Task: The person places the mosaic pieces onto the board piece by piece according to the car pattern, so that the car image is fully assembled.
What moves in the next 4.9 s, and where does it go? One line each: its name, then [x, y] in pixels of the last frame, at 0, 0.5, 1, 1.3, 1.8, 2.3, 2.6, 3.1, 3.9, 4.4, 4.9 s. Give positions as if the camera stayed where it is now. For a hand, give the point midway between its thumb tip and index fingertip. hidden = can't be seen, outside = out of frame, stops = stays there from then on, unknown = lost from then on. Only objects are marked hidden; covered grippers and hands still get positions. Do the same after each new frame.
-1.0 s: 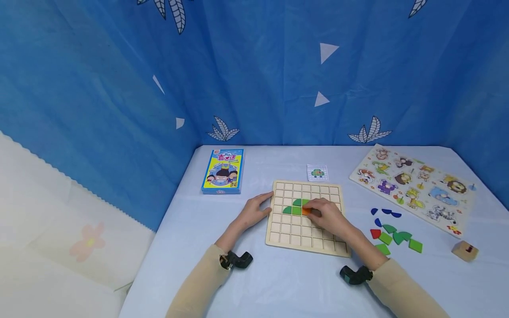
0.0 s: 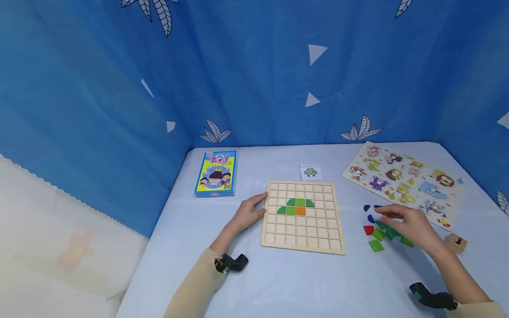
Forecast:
red quarter-circle tile: [368, 230] [368, 228] [360, 220] [356, 217] [314, 206] [310, 210] stops
right hand: [378, 216] [367, 231] [360, 222] [355, 218] [312, 208] [307, 212] [307, 213] [328, 204] [402, 226] [400, 231] [397, 226]

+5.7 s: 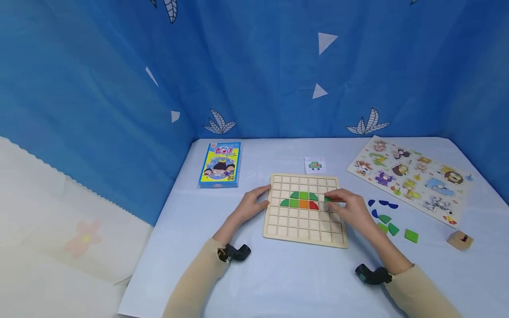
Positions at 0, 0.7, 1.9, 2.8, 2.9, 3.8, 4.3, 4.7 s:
right hand: [329, 201] [321, 208] [324, 208] [393, 217] [391, 219] [379, 219] stops

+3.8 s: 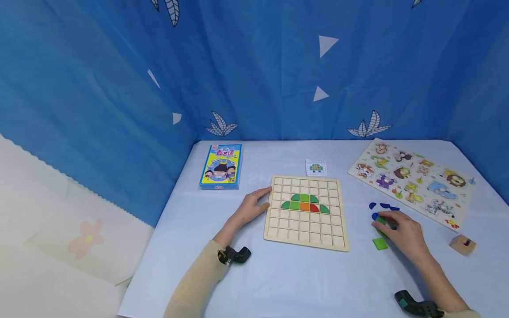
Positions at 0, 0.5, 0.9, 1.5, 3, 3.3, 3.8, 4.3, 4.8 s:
dark green quarter-circle tile: [382, 220] [381, 218] [381, 218] [376, 204] [284, 212] stops
right hand: [380, 221] [383, 220] [383, 221] [376, 206] [281, 215] [281, 216] [282, 217] [282, 216] [323, 218]

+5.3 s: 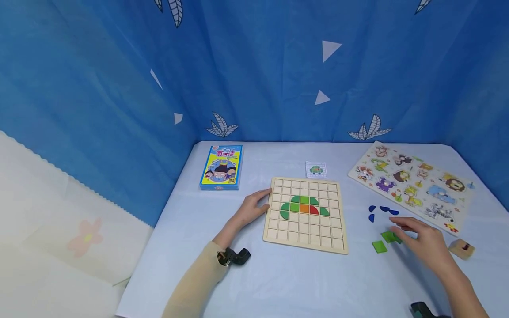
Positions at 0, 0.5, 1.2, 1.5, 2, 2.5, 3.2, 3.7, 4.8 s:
light green square tile: hidden [413, 240] [411, 241] [411, 241] [410, 232] [335, 204] [294, 212] [293, 216] [294, 216]
right hand: [392, 227] [412, 241] [415, 244] [416, 244] [412, 233] [337, 206] [292, 215] stops

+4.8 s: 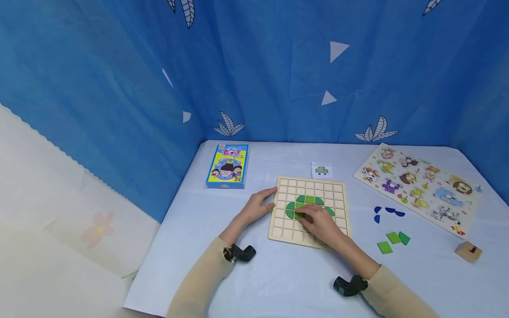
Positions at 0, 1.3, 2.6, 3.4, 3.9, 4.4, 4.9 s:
light green square tile: [385, 247] [385, 247] [372, 228] [311, 216] stops
right hand: [297, 217] [381, 228] [374, 231] [313, 218] [309, 219] [330, 215] [387, 231]

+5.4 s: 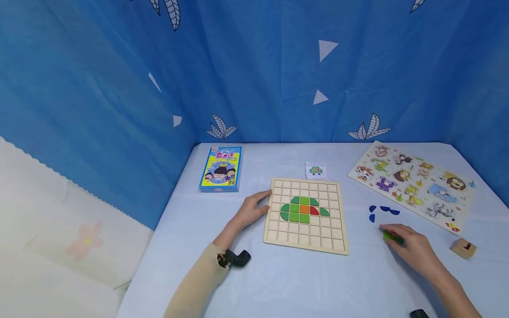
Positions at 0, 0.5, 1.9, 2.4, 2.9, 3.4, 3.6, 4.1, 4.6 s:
light green square tile: [388, 236] [388, 236] [315, 218] stops
dark green quarter-circle tile: [399, 239] [399, 239] [399, 239] [399, 239] [399, 239] [399, 239] [400, 236] [396, 231] [345, 211]
right hand: [386, 237] [388, 240] [314, 219] [313, 221] [352, 221] [408, 238] [407, 240] [403, 234] [352, 214]

